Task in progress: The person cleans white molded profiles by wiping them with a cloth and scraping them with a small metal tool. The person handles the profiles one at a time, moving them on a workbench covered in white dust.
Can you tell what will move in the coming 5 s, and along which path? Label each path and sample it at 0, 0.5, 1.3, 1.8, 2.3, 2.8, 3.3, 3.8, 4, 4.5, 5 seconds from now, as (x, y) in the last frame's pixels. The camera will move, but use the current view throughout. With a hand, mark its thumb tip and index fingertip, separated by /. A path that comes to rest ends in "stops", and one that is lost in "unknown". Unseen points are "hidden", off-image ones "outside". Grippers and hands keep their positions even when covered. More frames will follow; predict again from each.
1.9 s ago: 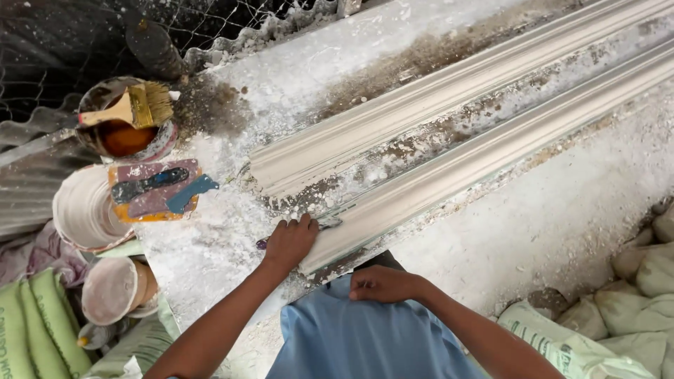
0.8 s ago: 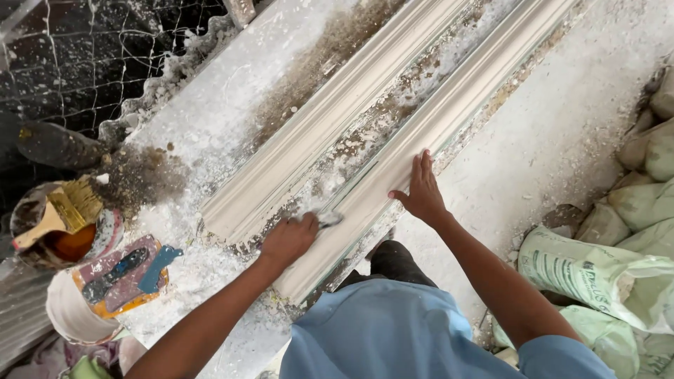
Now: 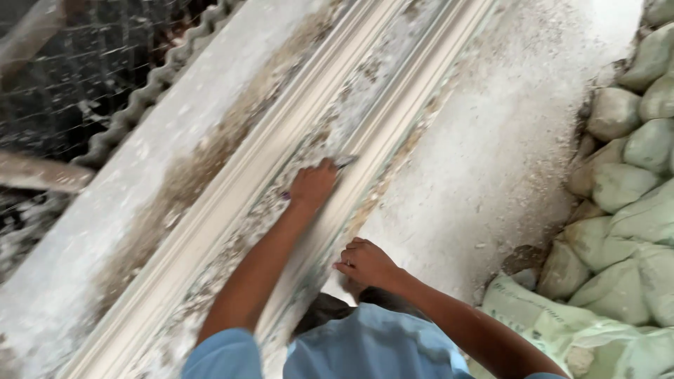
small metal scraper with dark handle: (324, 173) (372, 113) (471, 7) outside outside outside outside outside outside outside outside
left hand: (326, 177)/(325, 174) (369, 118)/(370, 111) (469, 11)/(468, 2) outside outside outside outside outside outside outside outside
right hand: (338, 263)/(343, 262) (427, 122)/(427, 93) outside outside outside outside outside outside outside outside outside

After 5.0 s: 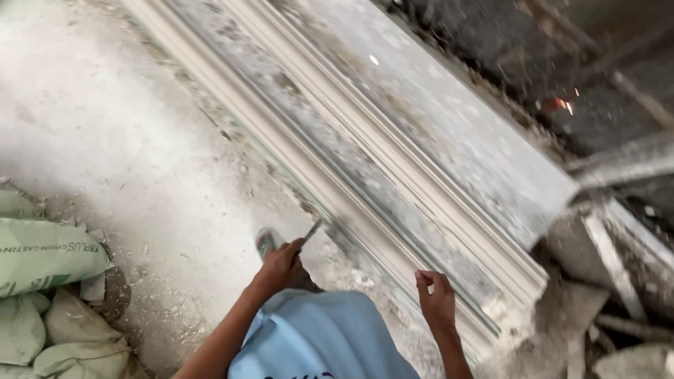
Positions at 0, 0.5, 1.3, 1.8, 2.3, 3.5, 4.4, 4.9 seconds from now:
small metal scraper with dark handle: (301, 241) (84, 163) outside outside outside outside outside outside
left hand: (297, 259)/(299, 240) (79, 175)/(85, 160) outside outside outside outside outside outside
right hand: (419, 275)/(422, 273) (119, 168)/(134, 174) outside outside outside outside outside outside

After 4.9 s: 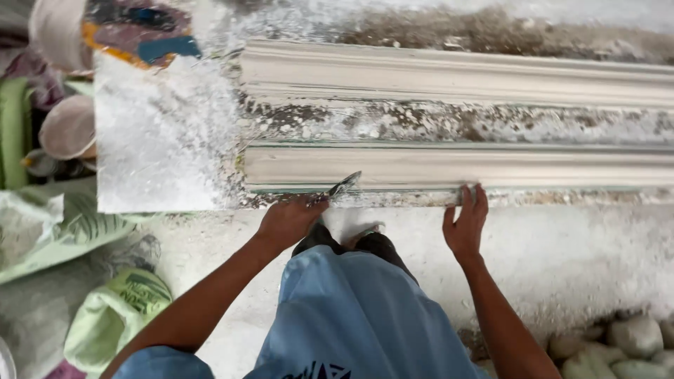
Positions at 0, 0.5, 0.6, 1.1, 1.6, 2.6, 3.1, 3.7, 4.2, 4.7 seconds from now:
small metal scraper with dark handle: (331, 193) (363, 187) (380, 190) (436, 197) (428, 192) outside outside outside outside outside
left hand: (315, 217)/(326, 206) (351, 203)/(366, 196) (370, 205)/(380, 199) (419, 208)/(427, 204) (411, 203)/(426, 197) outside outside outside outside outside
right hand: (451, 205)/(465, 186) (473, 192)/(488, 175) (474, 195)/(487, 175) (481, 208)/(483, 188) (511, 218)/(538, 208) (671, 242)/outside outside outside outside outside

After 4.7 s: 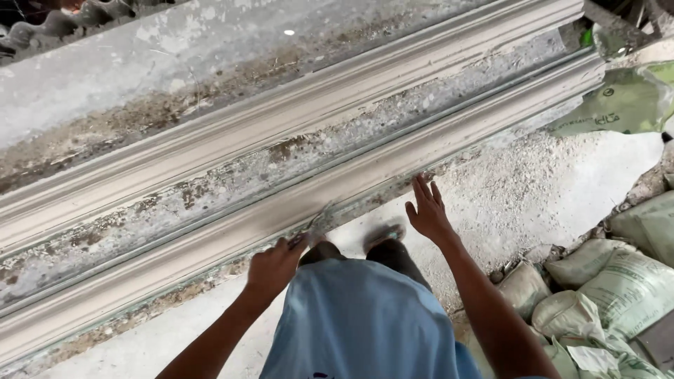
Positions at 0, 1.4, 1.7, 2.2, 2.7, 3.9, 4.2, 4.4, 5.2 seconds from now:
small metal scraper with dark handle: (306, 231) (417, 169) (521, 122) (561, 105) (574, 90) (451, 375) outside outside outside
left hand: (294, 250)/(308, 236) (414, 186)/(423, 172) (518, 134)/(519, 126) (567, 115)/(566, 106) (579, 98)/(578, 94) (460, 369)/(451, 374) outside outside outside
right hand: (408, 202)/(416, 177) (509, 139)/(516, 112) (533, 132)/(531, 110) (586, 101)/(591, 80) (568, 105)/(559, 96) (441, 276)/(445, 267) (411, 350)/(414, 336) outside/(361, 367) outside

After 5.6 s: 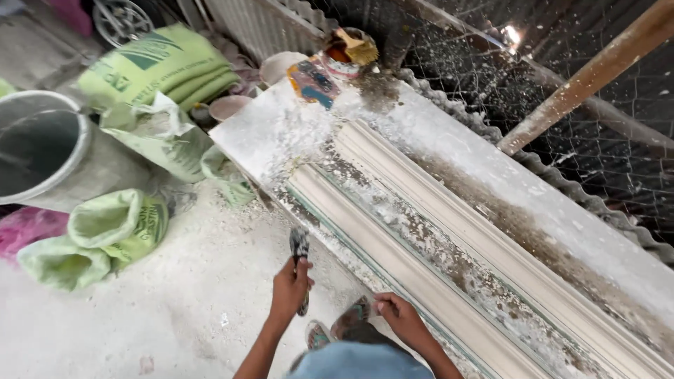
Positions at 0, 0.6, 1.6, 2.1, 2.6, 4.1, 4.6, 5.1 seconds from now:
small metal scraper with dark handle: (300, 265) (327, 143) (340, 130) (337, 137) (345, 130) (360, 120) (350, 126) (352, 133)
left hand: (304, 260)/(311, 267) (323, 153)/(327, 133) (332, 137)/(335, 131) (330, 145)/(335, 136) (342, 135)/(344, 132) (356, 125)/(359, 122) (362, 123)/(362, 126) (356, 128)/(354, 133)
right hand: (379, 303)/(374, 298) (382, 176)/(381, 176) (356, 123)/(349, 135) (372, 129)/(379, 138) (375, 126)/(378, 120) (379, 130)/(380, 121) (378, 133)/(380, 126) (376, 130)/(380, 127)

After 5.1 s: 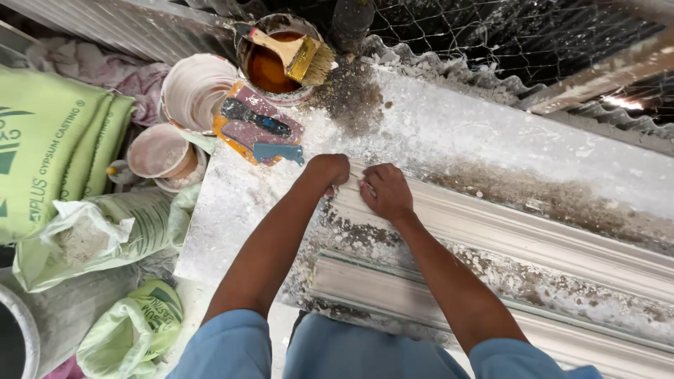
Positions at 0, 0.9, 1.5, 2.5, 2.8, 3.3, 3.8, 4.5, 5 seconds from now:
small metal scraper with dark handle: (331, 187) (420, 203) (409, 195) (400, 190) (400, 189) (393, 186) (389, 185) (379, 176) (436, 201)
left hand: (333, 179)/(333, 183) (408, 215)/(403, 194) (383, 201)/(388, 186) (378, 200)/(379, 190) (379, 199)/(384, 189) (373, 194)/(371, 183) (371, 192)/(367, 177) (389, 182)/(394, 171) (441, 208)/(453, 192)
right hand: (364, 183)/(367, 177) (432, 216)/(420, 197) (423, 203)/(411, 184) (416, 205)/(402, 187) (420, 202)/(407, 184) (410, 199)/(396, 183) (404, 197)/(390, 180) (508, 271)/(523, 251) (540, 298)/(559, 283)

